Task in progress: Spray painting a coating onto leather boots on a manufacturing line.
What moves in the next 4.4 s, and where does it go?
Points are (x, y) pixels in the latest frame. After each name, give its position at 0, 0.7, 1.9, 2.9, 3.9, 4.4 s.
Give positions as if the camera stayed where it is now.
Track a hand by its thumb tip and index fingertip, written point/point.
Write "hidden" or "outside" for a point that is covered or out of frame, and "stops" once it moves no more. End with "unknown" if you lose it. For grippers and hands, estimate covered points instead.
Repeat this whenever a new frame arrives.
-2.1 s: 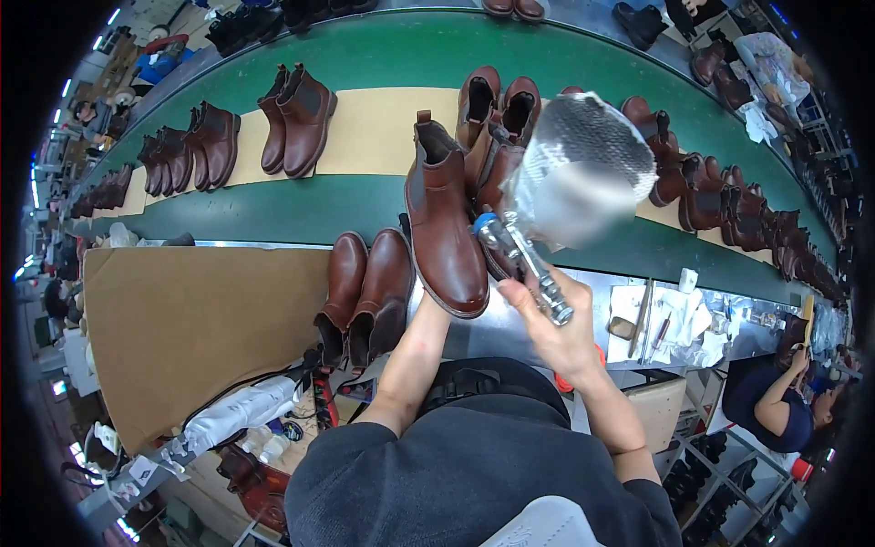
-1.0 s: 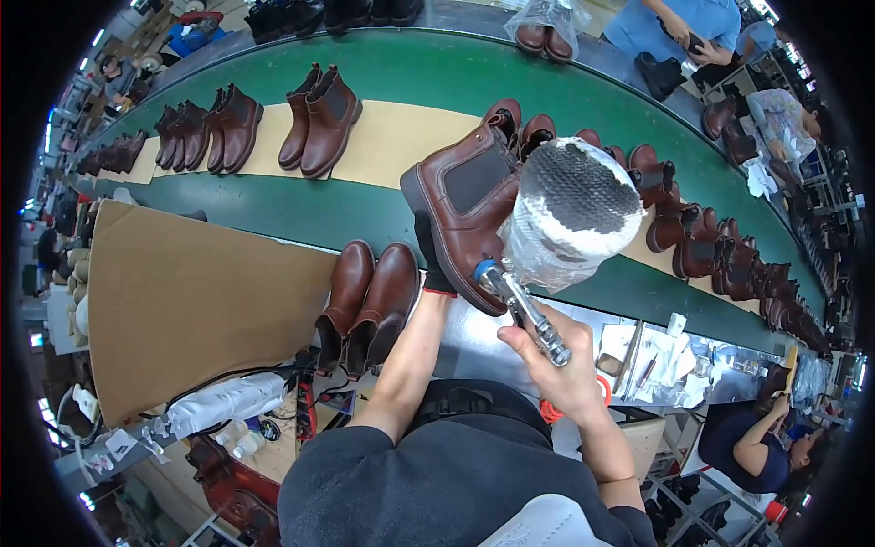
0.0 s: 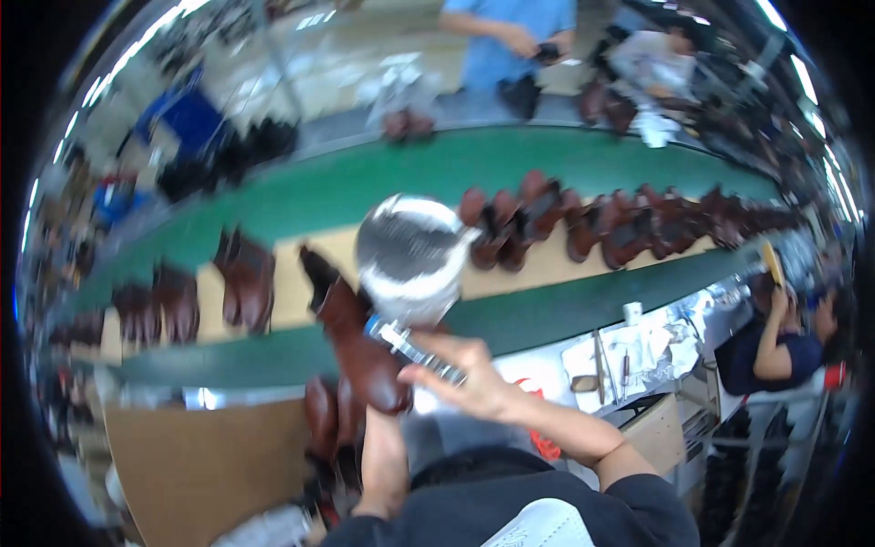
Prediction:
spray gun with wrapped cup: (410, 294) (403, 257) (552, 359) stops
pair of brown leather boots: (362, 335) (328, 272) (283, 297) stops
left hand: (419, 188)/(447, 164) (302, 240)/(310, 220) (289, 187)/(295, 179) outside outside outside
right hand: (411, 377)/(409, 338) (385, 335)/(389, 311) (551, 357)/(551, 356) (474, 418)/(477, 400) (446, 455)/(446, 437) (489, 443)/(490, 431)

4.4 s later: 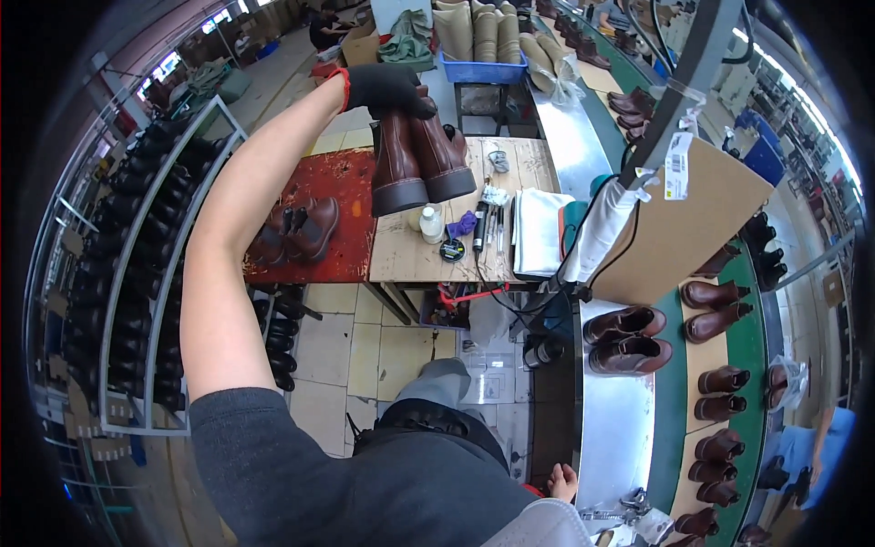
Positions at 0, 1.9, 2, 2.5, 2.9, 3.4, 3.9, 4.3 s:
pair of brown leather boots: (417, 160) (685, 432) (699, 449) (747, 531) (788, 489) (792, 431) (783, 431) (783, 431)
pair of brown leather boots: (453, 144) (456, 327) (479, 340) (660, 354) (759, 338) (759, 317) stops
left hand: (433, 114)/(406, 112) (454, 374)/(455, 348) (478, 386)/(481, 362) (759, 387)/(764, 373) (825, 345)/(823, 336) (799, 330)/(798, 321) (792, 326)/(786, 313) (796, 328)/(791, 315)
right hand: (558, 467)/(561, 466) (738, 399)/(732, 422) (747, 419)/(739, 440) unknown

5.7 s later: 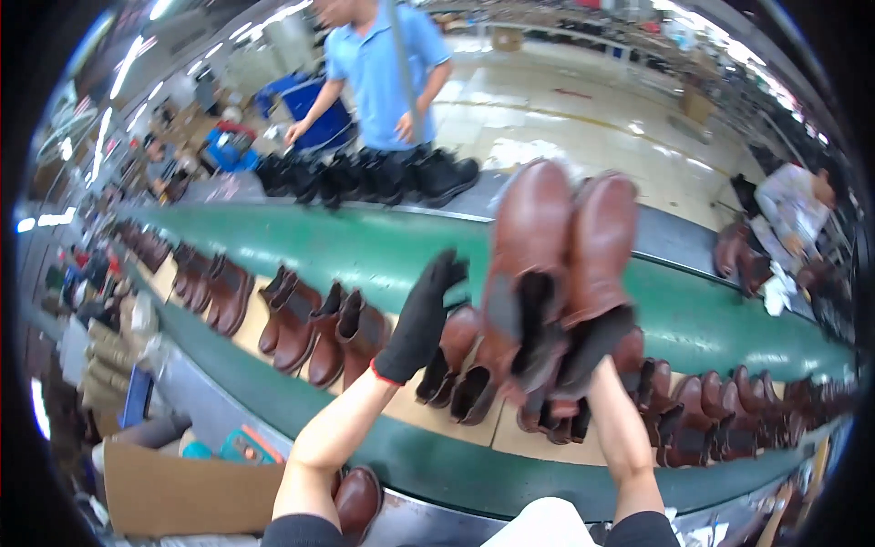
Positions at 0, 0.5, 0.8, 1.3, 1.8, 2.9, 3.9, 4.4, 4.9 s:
pair of brown leather boots: (561, 287) (469, 345) (462, 378) (454, 417) (455, 469) (468, 517) (451, 468) (452, 472) (435, 512)
left hand: (461, 287)/(459, 253) (451, 340)/(467, 330) (421, 369)/(447, 364) (421, 429)/(448, 425) (403, 472)/(431, 470) (386, 509)/(418, 498) (395, 493)/(423, 495) (393, 492)/(423, 489) outside/(423, 504)
right hand: (581, 268)/(535, 252) (517, 379)/(509, 334) (535, 364)/(503, 357) (510, 411)/(485, 407) (507, 459)/(483, 455) (527, 495)/(488, 488) (506, 496)/(489, 494) (508, 495)/(492, 492) (483, 542)/(472, 506)

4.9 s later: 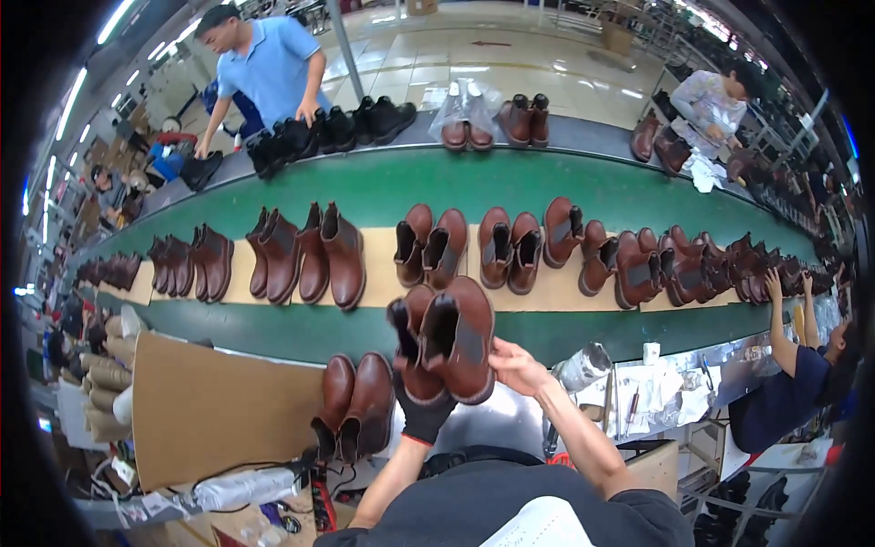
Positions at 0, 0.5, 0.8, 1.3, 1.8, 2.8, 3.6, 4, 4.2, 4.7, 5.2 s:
pair of brown leather boots: (443, 339) (461, 336) (457, 326) (466, 366) (466, 367) (464, 369) (458, 398) (462, 399) (460, 401) (465, 395) (525, 333)
left hand: (460, 371)/(431, 332) (423, 356)/(447, 329) (409, 359)/(439, 343) (484, 402)/(466, 374) (498, 411)/(474, 376) (476, 402)/(465, 374) (400, 378)/(421, 382) (409, 378)/(429, 377) (409, 373)/(429, 372) (436, 392)/(420, 393) (447, 372)/(462, 370)
right hand: (491, 358)/(472, 336) (467, 375)/(482, 315) (481, 376)/(492, 334) (501, 404)/(513, 371) (517, 402)/(518, 374) (522, 400)/(516, 376) (492, 377)/(494, 385) (501, 392)/(501, 388) (495, 396)/(505, 390) (470, 445)/(493, 399) (562, 367)/(564, 356)

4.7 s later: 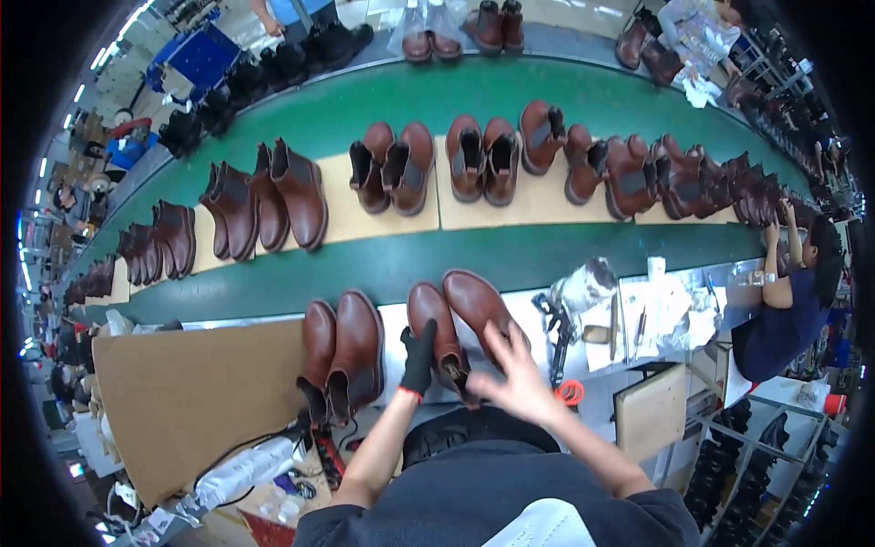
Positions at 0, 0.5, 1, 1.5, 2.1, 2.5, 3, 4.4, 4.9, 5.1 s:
pair of brown leather boots: (462, 328) (527, 282) (581, 37) (552, 32) (559, 37) stops
pair of brown leather boots: (392, 167) (392, 167) (392, 167) (392, 167) (382, 166) (444, 313) (462, 321) (462, 311) (472, 308) (480, 304)
left hand: (430, 325)/(413, 328) (438, 303)/(455, 298) (427, 318)/(445, 329) (422, 239)/(409, 222) (374, 198)/(381, 177) (449, 390)/(451, 383) (376, 299)/(416, 307) (424, 292)/(446, 280) (421, 295)/(423, 281) (418, 296)/(425, 281)
right hand: (473, 384)/(494, 328) (573, 289)/(573, 275) (583, 27)/(587, 22) (570, 57)/(570, 33) (564, 266)/(554, 234) (492, 326)/(483, 311) (506, 308)/(494, 321) (523, 292)/(513, 290) (527, 285)/(513, 279) (534, 283)/(507, 286)

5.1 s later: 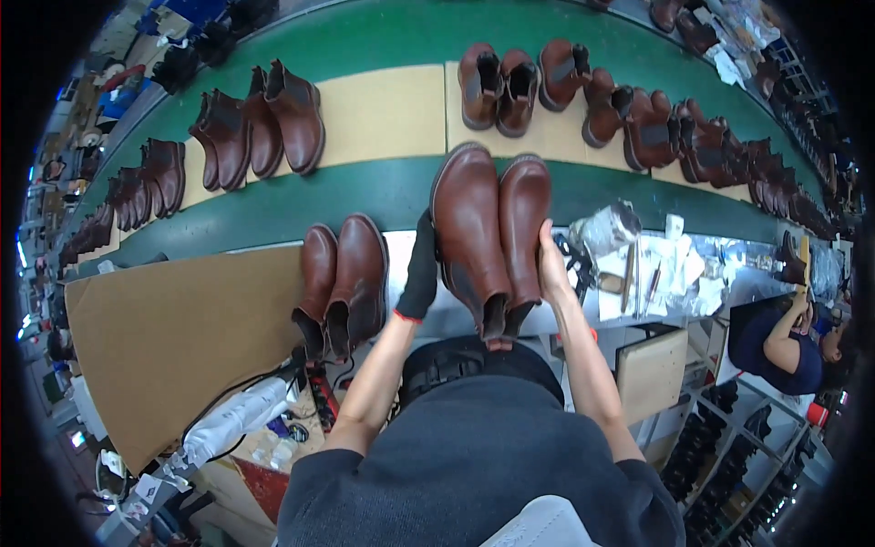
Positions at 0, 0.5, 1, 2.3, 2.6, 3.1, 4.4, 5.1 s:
pair of brown leather boots: (491, 239) (499, 250) (513, 248) (486, 181) (496, 180) (475, 271) (403, 395) (403, 395)
left hand: (426, 226)/(433, 212) (422, 227)/(449, 216) (447, 220)/(468, 214) (430, 202)/(456, 202) (444, 206)/(462, 202) (453, 229)/(480, 222) (358, 473)/(366, 471) (319, 485)/(316, 477)
right hand: (550, 222)/(519, 224) (546, 232)/(512, 234) (555, 243)/(537, 233) (541, 202)/(524, 206) (550, 207)/(533, 209) (470, 197)/(451, 199) (366, 382)/(355, 365) (323, 476)/(310, 465)

